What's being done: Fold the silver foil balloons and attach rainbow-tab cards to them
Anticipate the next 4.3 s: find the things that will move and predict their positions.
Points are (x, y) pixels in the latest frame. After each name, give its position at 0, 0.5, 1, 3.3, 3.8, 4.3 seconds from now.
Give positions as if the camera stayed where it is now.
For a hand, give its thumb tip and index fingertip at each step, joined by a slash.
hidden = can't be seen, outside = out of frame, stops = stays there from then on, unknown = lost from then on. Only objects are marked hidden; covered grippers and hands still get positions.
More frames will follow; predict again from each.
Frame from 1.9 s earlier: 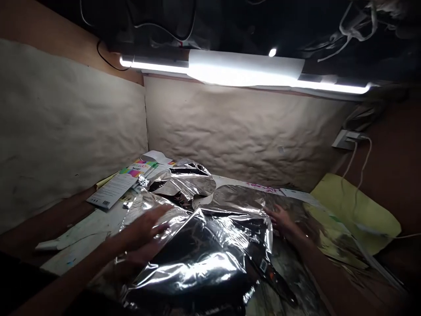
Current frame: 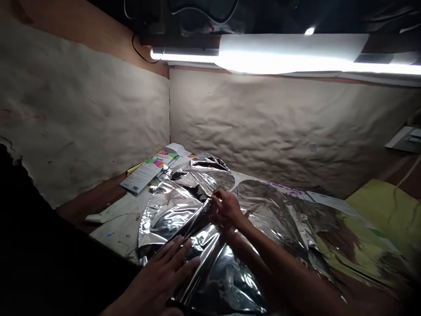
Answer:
silver foil balloon: (339, 246) (339, 246) outside (347, 276) (275, 223) (250, 246)
right hand: (212, 199)/(212, 197) outside outside outside (335, 215)/(333, 213) (251, 248)/(246, 224)

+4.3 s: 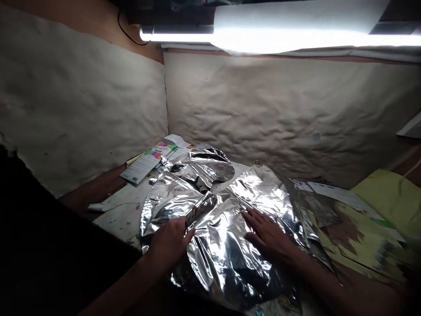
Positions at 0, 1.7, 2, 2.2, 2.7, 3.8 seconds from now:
silver foil balloon: (243, 233) hidden (333, 178) (312, 221) (271, 271) (265, 218)
left hand: (192, 228)/(188, 229) (222, 246)/(222, 220) (218, 242)/(222, 208) (222, 240)/(223, 207) (213, 267)/(225, 269) (246, 187)/(238, 191)

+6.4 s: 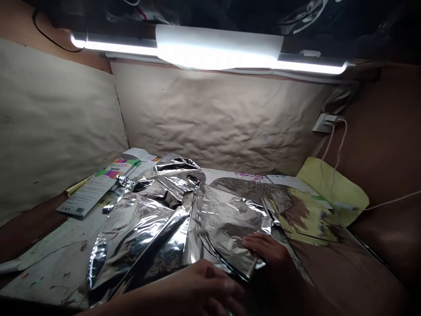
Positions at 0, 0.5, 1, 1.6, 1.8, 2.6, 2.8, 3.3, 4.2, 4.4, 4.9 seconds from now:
silver foil balloon: (230, 230) (236, 236) (237, 242) (239, 266) (240, 267) (238, 238) (238, 239) (239, 239) (223, 264) (214, 277) (227, 267)
right hand: (253, 250)/(243, 245) (261, 239)/(264, 249) (267, 259)/(261, 235) outside/(269, 294) outside/(267, 289) (275, 249)/(279, 255) (271, 245)/(278, 250) (254, 246)/(249, 224) (258, 250)/(246, 234) (229, 298)/(225, 252) (236, 308)/(222, 296)

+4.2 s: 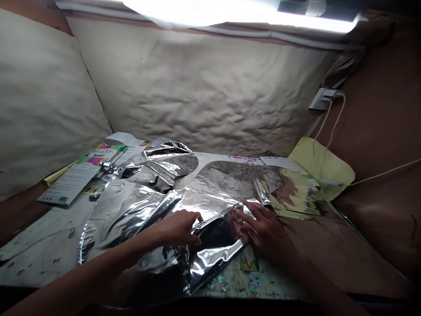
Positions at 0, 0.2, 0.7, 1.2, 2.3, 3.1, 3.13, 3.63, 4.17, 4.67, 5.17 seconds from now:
silver foil balloon: (214, 241) (204, 253) (216, 244) (218, 228) (224, 258) (230, 233) (232, 232) (228, 229) (232, 230) (222, 217) (222, 217)
left hand: (198, 240)/(200, 223) (199, 241)/(191, 235) (191, 276)/(206, 262) unknown
right hand: (247, 227)/(236, 213) (218, 270)/(215, 231) (225, 278)/(211, 269) (228, 244)/(236, 217) (240, 289)/(225, 270) (232, 230)/(243, 244) (233, 230)/(243, 244) (227, 249)/(231, 216) (244, 220)/(240, 204) (266, 159)/(270, 157) (263, 160)/(267, 158)

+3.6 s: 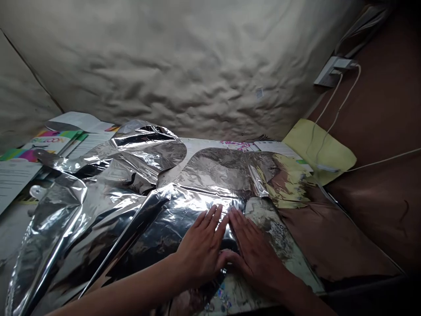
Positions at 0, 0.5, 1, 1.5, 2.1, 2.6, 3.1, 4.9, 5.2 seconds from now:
silver foil balloon: (227, 233) (230, 232) (218, 217) (218, 217) (218, 217) (218, 217) (218, 217) (240, 239) (228, 234)
white card with rainbow tab: (278, 149) (278, 149) (278, 149) (292, 152) (251, 112) (182, 194) (174, 189) (182, 235) (173, 236)
left hand: (233, 252)/(230, 215) (225, 244)/(227, 213) (212, 220)/(225, 208) (221, 237)/(222, 209) (226, 243)/(226, 211) (202, 200)/(186, 176) (195, 200)/(178, 167) (174, 259)/(191, 198) (176, 262)/(191, 196)
right hand: (226, 253)/(229, 216) (245, 220)/(238, 199) (263, 143)/(267, 141) (260, 145)/(264, 143) (247, 119)/(245, 121) (208, 167)/(209, 172) unknown

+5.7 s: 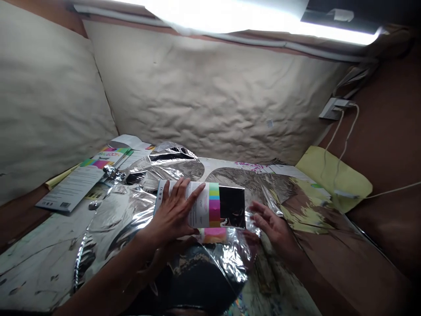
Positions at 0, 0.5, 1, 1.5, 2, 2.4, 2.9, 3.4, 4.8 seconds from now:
white card with rainbow tab: (191, 204) (197, 204) (191, 201) (210, 199) (200, 227) (202, 237) (208, 255) (220, 260) (231, 263)
left hand: (199, 231)/(203, 186) (204, 223)/(210, 189) (202, 214)/(205, 184) (204, 206)/(176, 165) (190, 194)/(190, 187) (194, 200)/(197, 193) (193, 212)/(197, 210) (196, 222)/(208, 221) (201, 249)/(206, 243)
right hand: (254, 213)/(248, 202) (216, 205)/(217, 214) (203, 213)/(194, 206) (227, 185)/(228, 165) (210, 195)/(201, 187) (206, 193)/(205, 192) (215, 211)/(211, 211) (215, 211)/(208, 212) (213, 234)/(213, 235)

